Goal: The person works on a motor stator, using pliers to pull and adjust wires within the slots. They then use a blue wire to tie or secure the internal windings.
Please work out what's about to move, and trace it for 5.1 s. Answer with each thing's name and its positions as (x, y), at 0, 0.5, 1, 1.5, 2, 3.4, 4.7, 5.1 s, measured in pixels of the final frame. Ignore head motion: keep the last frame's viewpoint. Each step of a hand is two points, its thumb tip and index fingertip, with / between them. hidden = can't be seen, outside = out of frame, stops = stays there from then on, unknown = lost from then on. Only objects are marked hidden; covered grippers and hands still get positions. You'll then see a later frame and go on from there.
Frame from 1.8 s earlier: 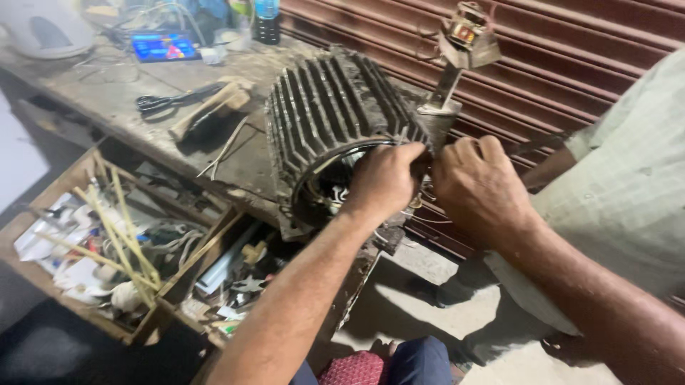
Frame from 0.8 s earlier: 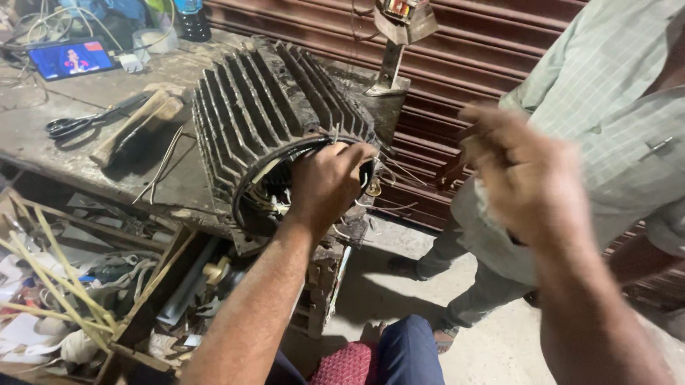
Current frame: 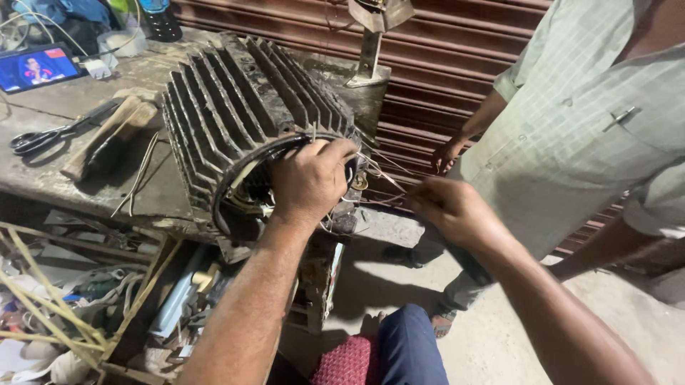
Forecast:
white-sleeved copper lead wire: (383, 176) (392, 158) (403, 134) (413, 127) hidden hidden (234, 166) (310, 108)
left hand: (345, 147)/(355, 145) (355, 152)/(360, 137) (342, 152)/(361, 134) (358, 147)/(365, 136) (348, 149)/(359, 138) (333, 158)/(349, 144) (221, 165)/(231, 162) (289, 161)/(294, 164)
right hand: (416, 202)/(411, 194) (389, 191)/(389, 159) (377, 163)/(375, 137) (485, 129)/(481, 115) (392, 149)/(383, 136) (355, 158)/(350, 162) (438, 288)/(434, 304) (437, 289)/(433, 304)

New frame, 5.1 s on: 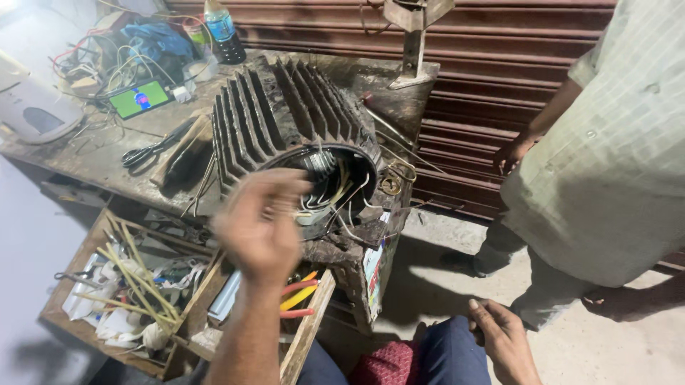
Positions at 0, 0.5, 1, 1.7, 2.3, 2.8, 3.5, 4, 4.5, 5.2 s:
white-sleeved copper lead wire: (322, 119) (404, 53) (394, 113) stops
sleeved copper lead wire: hidden hidden (359, 191) (359, 191) (400, 177) (395, 172) (360, 189) (391, 185) (363, 183) (363, 189)
left hand: (291, 172)/(298, 175) (386, 69)/(387, 78) (303, 141)/(285, 120) (331, 174)/(340, 170) (324, 156)/(333, 153) (342, 165)/(351, 151) (343, 160)/(360, 155) (339, 166)/(354, 155) (350, 163)/(358, 154) (358, 164)/(366, 157)
right hand: (474, 302)/(469, 317) (465, 299)/(462, 311) (454, 314)/(448, 315) (375, 192)/(374, 180) (365, 164)/(364, 175) (376, 159)/(365, 173) (438, 198)/(437, 204) (351, 170)/(365, 185) (426, 191)/(448, 197) (429, 218)/(430, 205)

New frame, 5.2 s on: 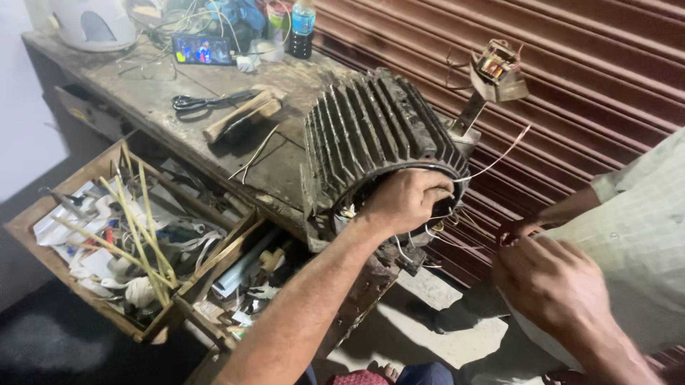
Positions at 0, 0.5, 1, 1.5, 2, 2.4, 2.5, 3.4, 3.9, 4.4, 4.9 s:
black-handled knife: hidden hidden hidden hidden hidden (491, 264) (492, 266) (487, 264) (535, 337) hidden hidden
sleeved copper lead wire: (444, 216) (470, 212) (442, 216) (434, 210) (437, 212) (430, 217) (431, 218) (435, 216) (455, 228) (478, 196) (468, 170)
left hand: (446, 193)/(454, 189) (436, 195)/(452, 188) (445, 196)/(451, 191) (427, 191)/(441, 189) (438, 194)/(447, 191) (432, 196)/(441, 191) (433, 195)/(442, 190) (432, 193)/(440, 189) (433, 197)/(443, 192) (455, 165)/(447, 164) (445, 171)/(447, 170)
right hand: (499, 262)/(503, 251) (457, 197)/(441, 203) (539, 232)/(537, 235) (473, 220)/(478, 213) (535, 226)/(526, 205) (448, 214)/(439, 206) (446, 212)/(438, 207) (441, 208)/(431, 204) (499, 276)/(488, 273) (488, 253)/(482, 228) (480, 176)/(478, 169)

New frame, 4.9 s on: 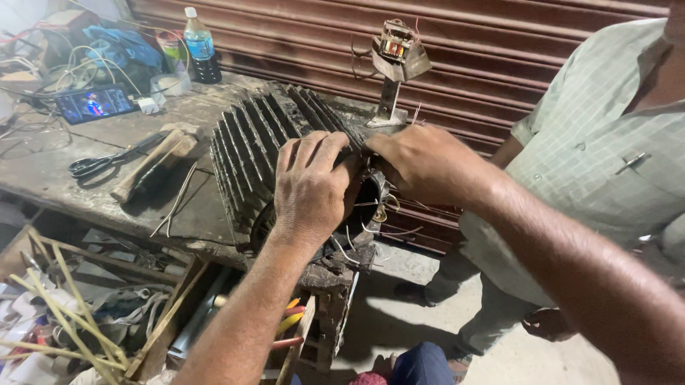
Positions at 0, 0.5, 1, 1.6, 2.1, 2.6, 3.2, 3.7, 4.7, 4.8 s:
sleeved copper lead wire: (366, 160) (379, 162) (391, 164) (384, 173) (382, 169) (390, 164) (393, 144) (396, 169) (402, 163) (399, 161)
left hand: (344, 169)/(347, 166) (357, 176)/(348, 174) (353, 176)/(357, 171) (366, 172)/(363, 166) (359, 176)/(363, 166) (358, 179)/(364, 167) (365, 172)/(365, 166) (370, 172)/(368, 168) stops
right hand: (382, 162)/(380, 154) (379, 167)/(386, 167) (435, 142)/(425, 125) (463, 105)/(457, 106) (392, 150)/(386, 149) (412, 159)/(396, 143) (445, 136)/(432, 115) (431, 109)/(423, 111) (461, 171)/(457, 148) (436, 192)/(428, 174)

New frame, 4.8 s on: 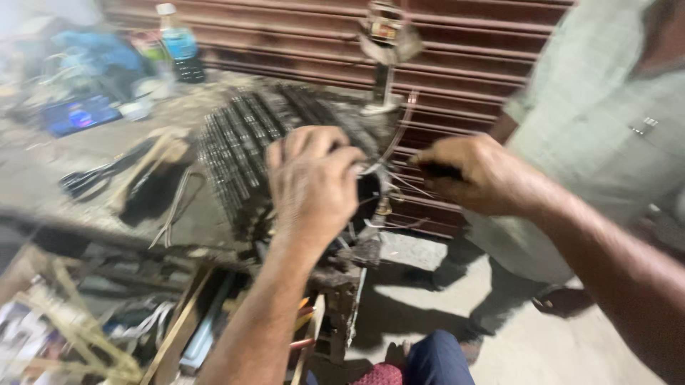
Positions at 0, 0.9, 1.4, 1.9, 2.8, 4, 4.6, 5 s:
sleeved copper lead wire: hidden (396, 175) (357, 209) (359, 211) (358, 215) (368, 202) (379, 196) (361, 216)
left hand: (357, 167)/(358, 160) (340, 173)/(352, 170) (344, 177)/(351, 175) (346, 177)/(350, 181) (347, 177)/(350, 183) (351, 179)/(351, 181) (346, 182)/(348, 184) (351, 182)/(354, 183)
right hand: (428, 181)/(419, 162) (360, 182)/(364, 181) (398, 216)/(407, 220) (448, 210)/(446, 230) (425, 231)/(429, 240) (399, 220)/(402, 209) (366, 189)/(357, 204) (428, 215)/(426, 225)

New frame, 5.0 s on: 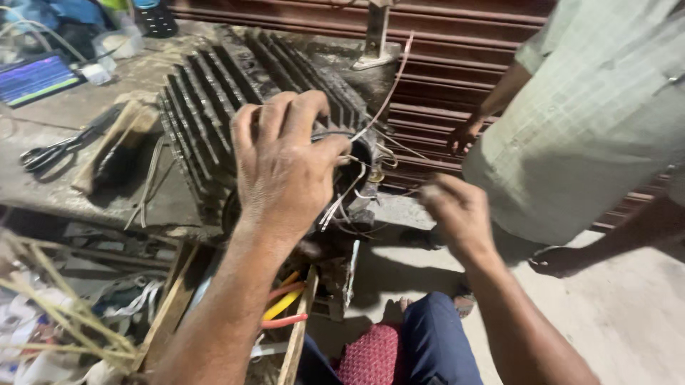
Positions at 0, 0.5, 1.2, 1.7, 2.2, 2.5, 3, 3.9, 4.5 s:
black-handled knife: hidden hidden (424, 225) (495, 272) (424, 240) (524, 249) (454, 230) hidden hidden
sleeved copper lead wire: (348, 192) (344, 191) (342, 175) (363, 183) (379, 170) (389, 162) (367, 156) (393, 102) (389, 83)
left hand: (336, 154)/(339, 155) (333, 151)/(335, 157) (328, 160)/(327, 166) (329, 152)/(328, 161) (325, 151)/(332, 153) (330, 139)/(332, 156) (328, 143)/(342, 144) (320, 134)/(332, 123) (326, 128)/(337, 118)
right hand: (425, 188)/(422, 198) (428, 201)/(429, 210) (355, 178)/(342, 179) (435, 211)/(424, 206) (369, 180)/(363, 165) (457, 167)/(456, 157) (383, 163)/(379, 152) (370, 136)/(364, 122) (403, 125)/(381, 103)

